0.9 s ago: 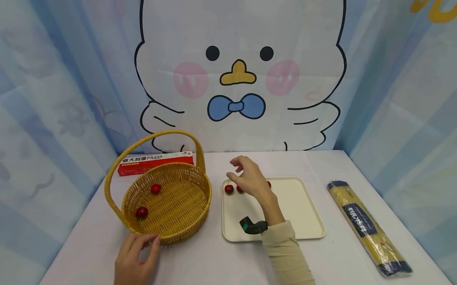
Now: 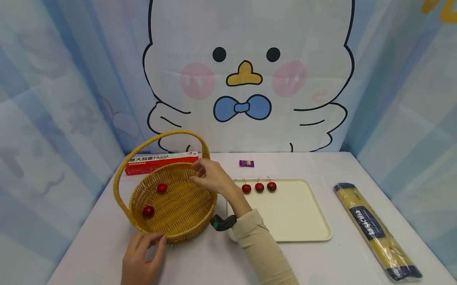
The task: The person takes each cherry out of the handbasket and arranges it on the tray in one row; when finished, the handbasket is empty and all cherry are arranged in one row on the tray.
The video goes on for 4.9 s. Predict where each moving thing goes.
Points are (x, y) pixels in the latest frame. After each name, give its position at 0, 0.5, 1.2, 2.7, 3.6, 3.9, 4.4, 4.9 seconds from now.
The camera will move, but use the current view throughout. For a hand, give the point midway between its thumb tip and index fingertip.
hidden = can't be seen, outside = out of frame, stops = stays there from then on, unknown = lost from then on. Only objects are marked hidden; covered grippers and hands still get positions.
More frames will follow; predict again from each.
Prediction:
red cherry: (162, 188) (162, 188) (162, 188) (162, 184) (185, 171) (200, 171) (228, 175) (252, 176)
right hand: (194, 173) (177, 174) (167, 183) (162, 190) (186, 172) (200, 172) (225, 177) (250, 176)

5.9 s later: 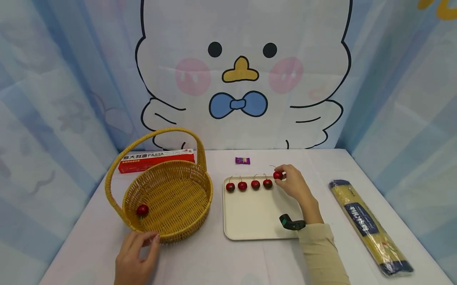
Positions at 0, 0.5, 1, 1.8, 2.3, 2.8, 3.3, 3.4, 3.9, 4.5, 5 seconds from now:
right hand: (276, 175) (278, 180) (279, 181) (279, 174) (272, 168) (255, 163) (227, 160) (221, 160) (194, 162) (171, 163) (157, 174)

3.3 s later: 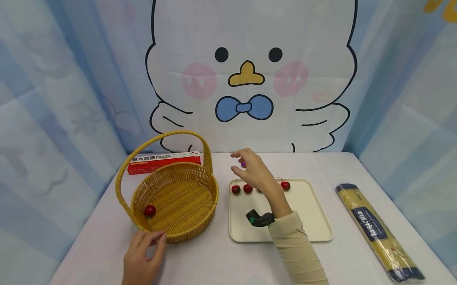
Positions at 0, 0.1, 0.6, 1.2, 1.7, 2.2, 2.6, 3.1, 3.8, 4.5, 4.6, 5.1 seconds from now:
red cherry: (149, 211) (149, 211) (149, 211) (149, 211) (149, 211) (149, 211) (149, 211) (153, 215) (156, 203) (171, 189) (175, 188) (193, 184)
right hand: (233, 162) (227, 162) (200, 163) (178, 165) (164, 175) (154, 200) (150, 212) (154, 216) (156, 206) (170, 192) (173, 191) (191, 186)

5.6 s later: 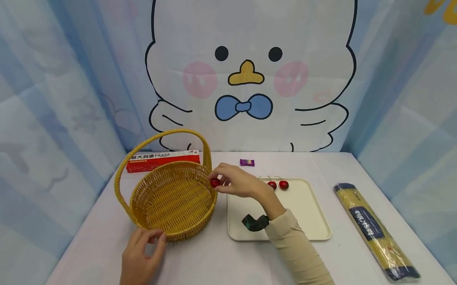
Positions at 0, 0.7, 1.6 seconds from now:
red cherry: (215, 182) (257, 179) (293, 176)
right hand: (214, 185) (256, 180) (291, 177)

